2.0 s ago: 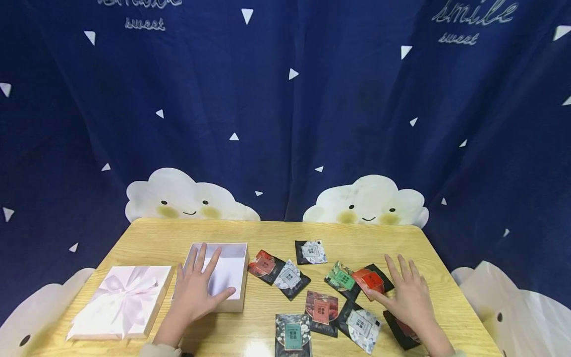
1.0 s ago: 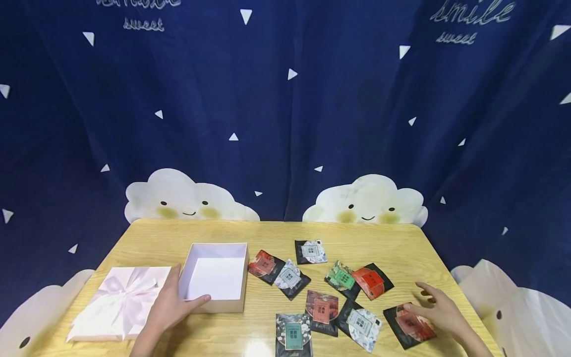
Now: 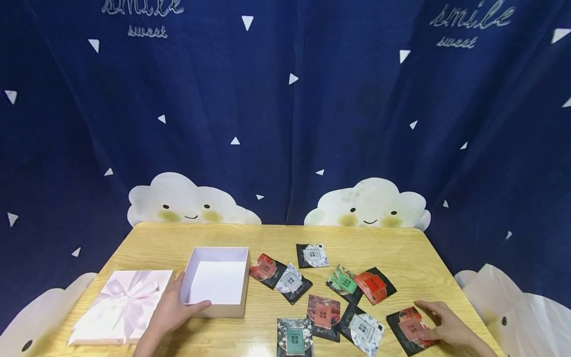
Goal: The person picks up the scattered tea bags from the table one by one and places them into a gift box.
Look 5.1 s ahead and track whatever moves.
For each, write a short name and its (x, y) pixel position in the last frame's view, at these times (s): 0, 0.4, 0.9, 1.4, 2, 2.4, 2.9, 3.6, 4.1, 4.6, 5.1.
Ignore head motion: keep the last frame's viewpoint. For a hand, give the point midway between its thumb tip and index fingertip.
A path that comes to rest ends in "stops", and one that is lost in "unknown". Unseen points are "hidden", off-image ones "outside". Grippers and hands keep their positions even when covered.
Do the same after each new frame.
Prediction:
dark red and black tea bag: (412, 330) (411, 331) (410, 331) (411, 331) (411, 321) (415, 318) (407, 304) (392, 279) (380, 266) (366, 254) (348, 248)
right hand: (420, 319) (420, 325) (423, 330) (425, 333) (427, 323) (427, 309) (418, 296) (408, 270) (398, 256) (382, 246) (362, 238)

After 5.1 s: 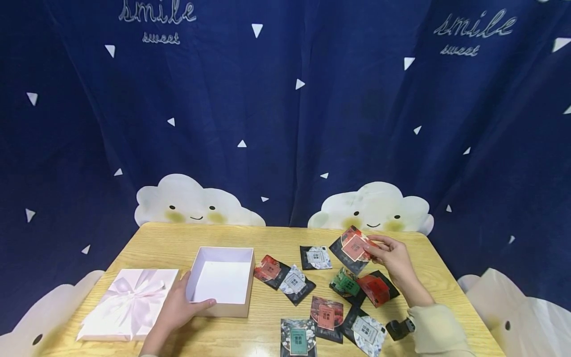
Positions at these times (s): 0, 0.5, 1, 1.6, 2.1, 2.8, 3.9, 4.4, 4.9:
dark red and black tea bag: (352, 250) (335, 246) (314, 245) (289, 242) (266, 249) (237, 258) (222, 285) stops
right hand: (365, 240) (350, 237) (330, 237) (304, 233) (280, 237) (251, 246) (243, 261) (254, 260) (267, 257)

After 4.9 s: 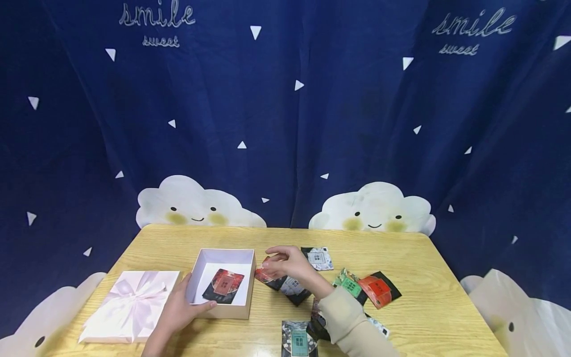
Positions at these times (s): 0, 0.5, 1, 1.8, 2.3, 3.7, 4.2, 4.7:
right hand: (267, 258) (280, 256) (297, 256) (329, 253) (351, 255) (380, 271) (380, 282) (382, 285)

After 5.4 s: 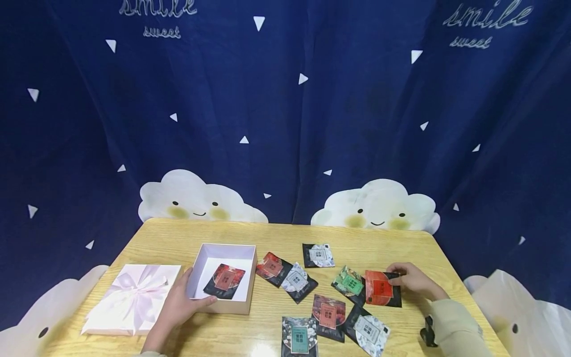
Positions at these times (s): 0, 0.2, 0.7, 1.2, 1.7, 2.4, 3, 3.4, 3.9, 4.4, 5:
bright red and black tea bag: (383, 289) (384, 289) (385, 284) (378, 273) (368, 266) (348, 259) (330, 252) (315, 252) (295, 253) (278, 254) (255, 259)
right hand: (389, 279) (390, 275) (394, 270) (391, 262) (382, 257) (363, 250) (345, 245) (331, 245) (312, 246) (294, 246) (272, 250)

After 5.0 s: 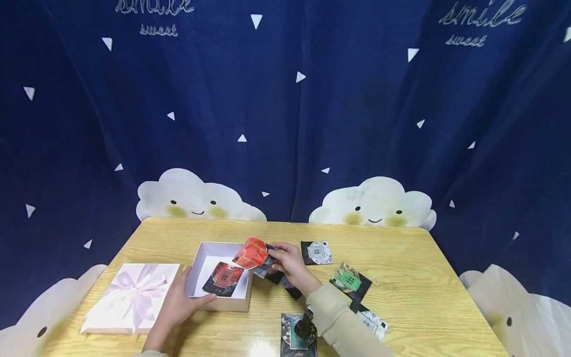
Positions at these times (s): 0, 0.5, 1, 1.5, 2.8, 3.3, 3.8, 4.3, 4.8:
bright red and black tea bag: (254, 257) (238, 263) (229, 268) (225, 274) stops
right hand: (271, 248) (256, 251) (249, 255) (258, 257) (297, 267) (316, 271) (341, 283) (358, 279) (360, 280)

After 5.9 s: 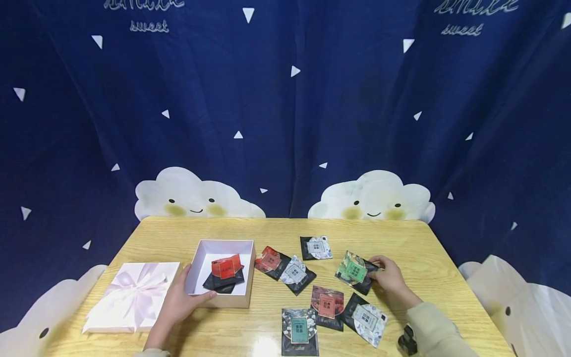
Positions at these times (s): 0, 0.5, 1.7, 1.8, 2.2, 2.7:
light green and black tea bag: (357, 272) (361, 266) (340, 251) (339, 249) (327, 248) (319, 249)
right hand: (372, 269) (378, 260) (360, 243) (358, 242) (347, 241) (338, 241)

